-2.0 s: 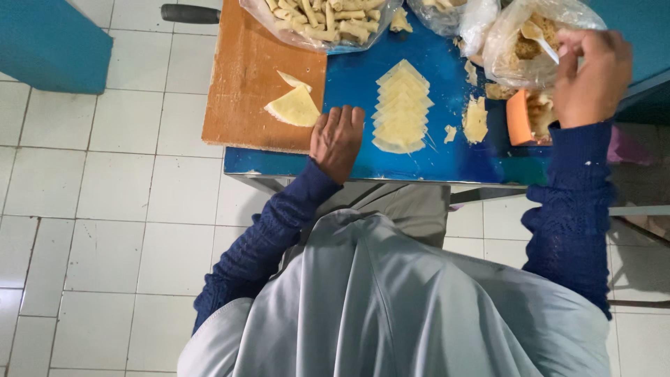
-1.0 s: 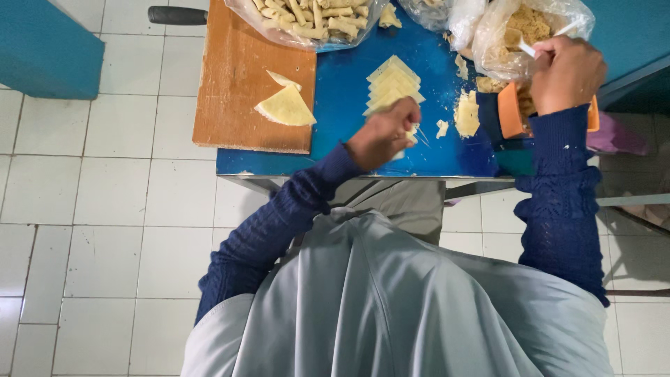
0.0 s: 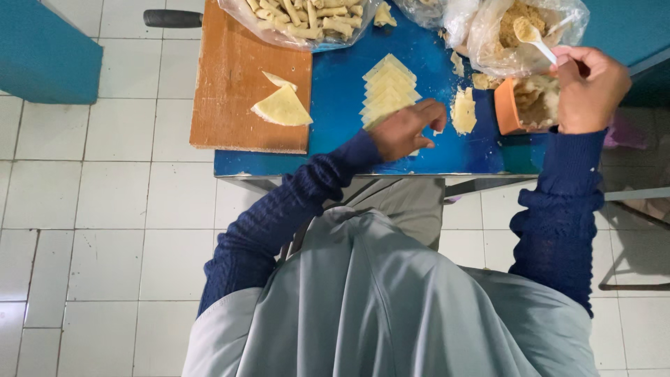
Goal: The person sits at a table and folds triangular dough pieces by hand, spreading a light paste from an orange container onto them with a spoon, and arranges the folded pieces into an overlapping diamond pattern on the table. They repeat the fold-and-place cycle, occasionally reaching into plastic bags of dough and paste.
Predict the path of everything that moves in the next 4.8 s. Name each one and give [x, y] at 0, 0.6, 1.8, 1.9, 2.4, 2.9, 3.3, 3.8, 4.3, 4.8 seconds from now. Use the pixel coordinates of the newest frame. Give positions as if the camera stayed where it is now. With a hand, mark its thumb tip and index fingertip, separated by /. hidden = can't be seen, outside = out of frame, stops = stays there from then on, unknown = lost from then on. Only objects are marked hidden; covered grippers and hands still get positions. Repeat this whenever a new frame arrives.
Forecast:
white plastic spoon: [536, 40] [465, 91] [441, 123] [423, 130] [407, 134] [413, 132] [528, 43] [517, 44] stops
left hand: [426, 146]/[433, 126] [402, 140]/[403, 117] [380, 139]/[384, 118] [377, 141]/[381, 118] [372, 144]/[361, 124] [371, 136]/[367, 132] [372, 147]/[378, 133] [376, 140]/[371, 132] [375, 139]/[374, 129] [377, 139]/[376, 129]
right hand: [565, 63]/[556, 53] [493, 109]/[489, 99] [468, 137]/[462, 131] [455, 141]/[449, 136] [438, 139]/[430, 134] [444, 136]/[436, 132] [563, 56]/[556, 53] [418, 142]/[423, 137] [417, 138]/[422, 130] [417, 134]/[418, 131]

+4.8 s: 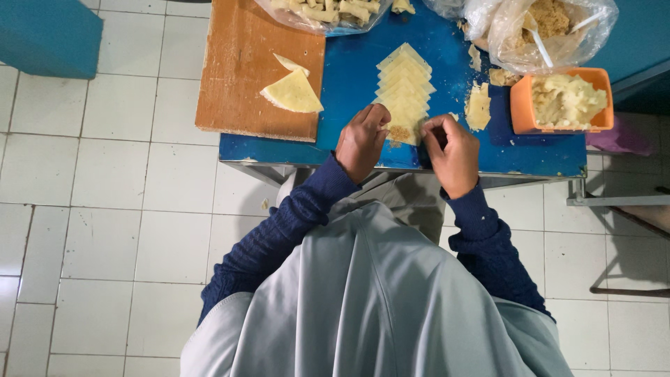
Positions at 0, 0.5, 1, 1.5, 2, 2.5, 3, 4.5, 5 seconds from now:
triangular dough wrapper: [402, 132] [401, 132] [402, 125] [401, 123] [401, 122] [401, 123] [397, 117] hidden hidden
left hand: [385, 132]/[385, 121] [394, 141]/[392, 122] [394, 125]/[394, 122] [395, 136]/[394, 125] [394, 123]/[393, 118] [395, 118]/[393, 115] [383, 130]/[390, 119] [286, 62]/[288, 58] [379, 115]/[386, 114]
right hand: [426, 128]/[427, 126] [414, 136]/[413, 129] [410, 125]/[411, 118] [406, 125]/[409, 122] [406, 123]/[408, 118] [404, 128]/[406, 116] [413, 128]/[402, 106] [551, 47]/[552, 44] [555, 55]/[547, 50]

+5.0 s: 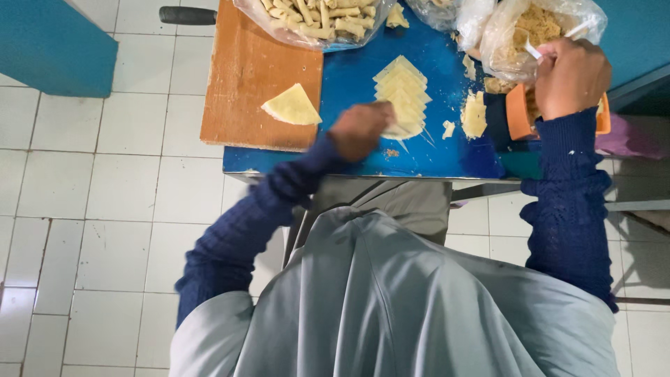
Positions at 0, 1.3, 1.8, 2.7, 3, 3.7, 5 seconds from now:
white plastic spoon: [531, 49] [468, 93] [420, 128] [563, 39] [537, 45] stops
left hand: [379, 125]/[386, 123] [394, 132]/[404, 129] [379, 136]/[371, 120] [383, 133]/[386, 127] [386, 133]/[387, 127] [391, 136]/[393, 122] [393, 123]/[395, 120]
right hand: [552, 62]/[545, 57] [496, 115]/[490, 106] [448, 140]/[442, 132] [583, 56]/[576, 53] [461, 109]/[462, 113] [422, 131]/[418, 125] [406, 123]/[411, 119]

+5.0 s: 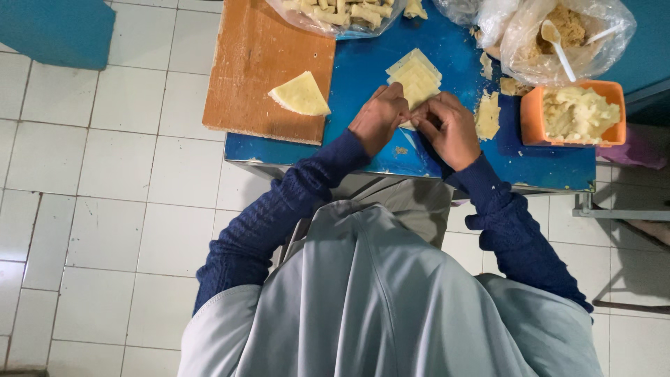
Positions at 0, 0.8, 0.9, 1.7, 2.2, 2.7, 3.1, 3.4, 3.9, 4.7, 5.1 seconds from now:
white plastic spoon: [558, 47] [558, 47] [558, 47] [558, 47] [558, 47] [558, 47] [558, 44] [572, 41] [553, 49] [565, 48] [440, 113]
triangular dough wrapper: [409, 118] [411, 118] [408, 117] [408, 92] [415, 18] hidden hidden hidden hidden hidden hidden
left hand: [400, 118]/[403, 115] [402, 121]/[402, 113] [404, 111]/[402, 111] [389, 141]/[402, 122] [404, 151]/[413, 126] [397, 141]/[403, 125] [390, 126]/[383, 106] [390, 121]/[383, 106] [385, 118]/[379, 106] [386, 112]/[383, 108] [389, 114]/[387, 103]
right hand: [414, 119]/[419, 115] [412, 115]/[415, 110] [412, 119]/[416, 112] [435, 101]/[413, 69] [419, 17]/outside [591, 46]/[585, 46] [570, 61]/[571, 56] [589, 63]/[582, 56] [569, 62]/[564, 55] [584, 72]/[580, 62] [464, 128]/[460, 119]

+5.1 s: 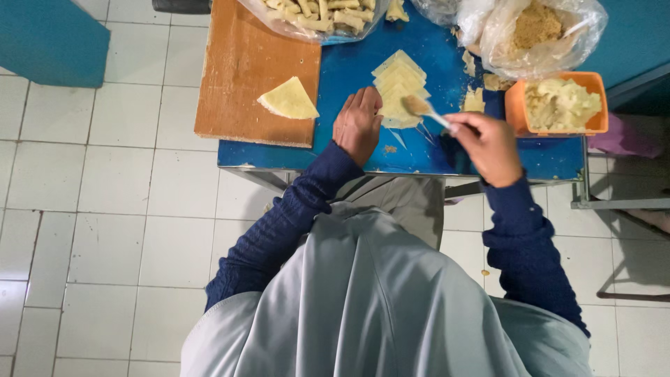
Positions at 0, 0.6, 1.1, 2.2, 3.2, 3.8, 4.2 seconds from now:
white plastic spoon: [428, 111] [415, 114] [553, 36] stops
left hand: [379, 116]/[377, 105] [373, 116]/[382, 97] [376, 113]/[377, 111] [396, 135]/[395, 111] [397, 113]/[394, 108] [395, 98]/[393, 98] [387, 126]/[394, 110]
right hand: [453, 125]/[449, 116] [449, 134]/[438, 123] [553, 56]/[560, 45] [413, 120]/[412, 116] [404, 116]/[407, 110] [403, 111]/[406, 104] [416, 114]/[405, 94]

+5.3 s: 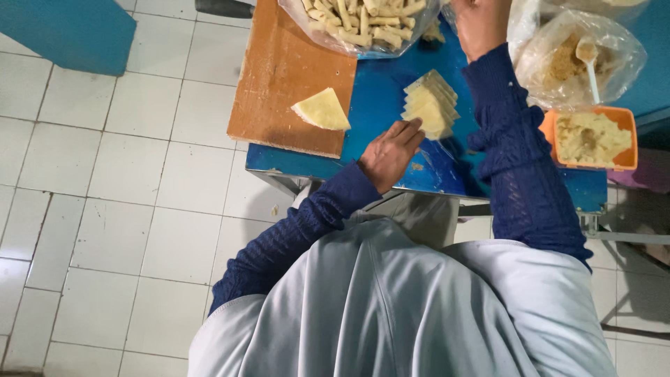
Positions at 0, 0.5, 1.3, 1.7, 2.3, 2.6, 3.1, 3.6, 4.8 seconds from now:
white plastic spoon: [590, 66] [590, 66] [590, 66] [586, 66] [560, 80] [580, 79] [447, 126] [441, 128] hidden
left hand: [413, 152]/[422, 134] [414, 156]/[422, 136] [397, 136]/[397, 123] [396, 159]/[401, 138] [395, 213]/[416, 176] [396, 211]/[419, 174] [398, 131]/[390, 115] [403, 124]/[399, 118] [414, 137]/[417, 114]

